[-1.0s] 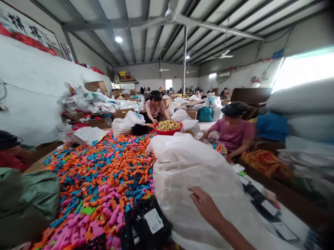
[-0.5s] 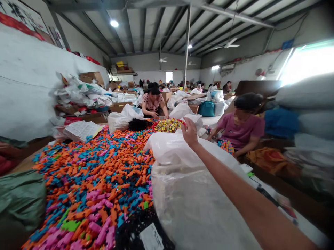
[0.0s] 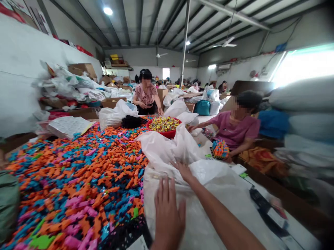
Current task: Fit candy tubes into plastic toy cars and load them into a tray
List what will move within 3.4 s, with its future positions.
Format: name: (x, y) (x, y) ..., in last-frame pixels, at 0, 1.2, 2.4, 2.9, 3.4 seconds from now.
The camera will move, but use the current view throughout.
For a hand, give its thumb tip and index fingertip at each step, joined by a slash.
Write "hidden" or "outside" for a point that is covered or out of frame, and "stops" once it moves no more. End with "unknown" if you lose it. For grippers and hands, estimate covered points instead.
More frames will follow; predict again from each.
red plastic basket: (164, 128) (164, 128) (213, 155) (252, 192) outside
large white woven sack: (185, 181) (180, 179) (199, 202) (219, 246) (219, 246)
heap of yellow candy tubes: (164, 124) (164, 124) (220, 152) (271, 191) outside
left hand: (179, 188)/(173, 172) (180, 179)/(173, 167) (169, 167)/(169, 170) unknown
right hand: (179, 168)/(172, 161) (186, 137)/(184, 139) (226, 161)/(226, 159) (255, 203)/(252, 196) outside

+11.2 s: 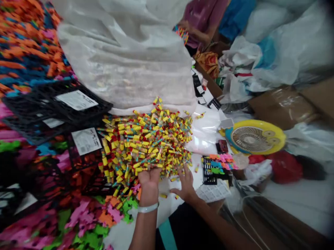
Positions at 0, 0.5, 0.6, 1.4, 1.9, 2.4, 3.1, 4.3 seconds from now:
heap of yellow candy tubes: (146, 144) (147, 155) (150, 160) (167, 181) stops
green toy car: hidden hidden hidden hidden (131, 225) (128, 226) (167, 238) (171, 230)
yellow candy tube with red cap: hidden hidden hidden (176, 193) (163, 202) (164, 203) (169, 216) (173, 214)
right hand: (171, 187)/(178, 168) (177, 181)/(180, 171) (179, 182)/(183, 171) (179, 202)/(177, 198) (166, 212)/(162, 208) (167, 213)/(164, 210) (173, 230)/(168, 226) (177, 227)/(174, 224)

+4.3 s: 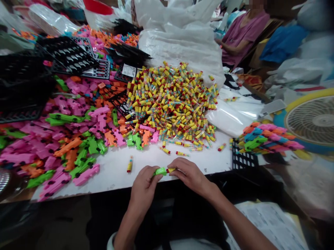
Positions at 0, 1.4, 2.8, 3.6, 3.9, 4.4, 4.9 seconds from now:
green toy car: (161, 172) (156, 171) (154, 167) (159, 163) (162, 165) stops
yellow candy tube with red cap: (171, 170) (170, 158) (181, 153) (181, 153) hidden hidden hidden
yellow candy tube with red cap: hidden hidden hidden hidden (176, 157) (172, 166) (172, 166)
left hand: (161, 174)/(163, 172) (149, 163)/(158, 159) (155, 167)/(156, 165) (163, 163)/(162, 162) (167, 166)/(165, 163) (166, 168)/(165, 166) (164, 168)/(165, 165)
right hand: (171, 174)/(168, 171) (166, 161)/(164, 157) (187, 142)/(185, 139) (186, 143)/(184, 143) (177, 156)/(173, 154) (175, 166)/(168, 166) (174, 166)/(170, 164)

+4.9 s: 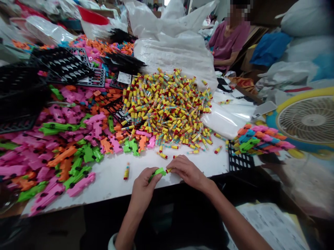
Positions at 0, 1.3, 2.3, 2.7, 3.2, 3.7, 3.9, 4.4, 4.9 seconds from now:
green toy car: (159, 173) hidden hidden outside outside outside outside outside outside
yellow candy tube with red cap: (169, 171) hidden outside outside outside outside outside (113, 1) outside

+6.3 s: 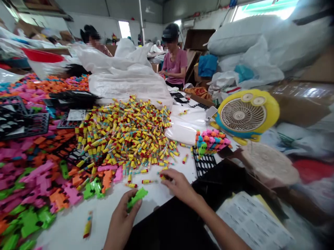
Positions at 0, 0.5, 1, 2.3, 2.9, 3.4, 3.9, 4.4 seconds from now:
green toy car: (137, 199) hidden hidden (137, 195) (140, 197) (141, 197) (138, 195) (144, 190)
yellow candy tube with red cap: hidden hidden hidden (154, 186) (155, 187) (155, 188) (159, 181) (159, 185)
right hand: (162, 181)/(159, 176) (173, 171)/(171, 167) (172, 172)/(170, 165) (151, 192)/(150, 186) (154, 190)/(151, 187) (153, 191)/(150, 188) (156, 183)/(156, 179) (152, 188)/(154, 185)

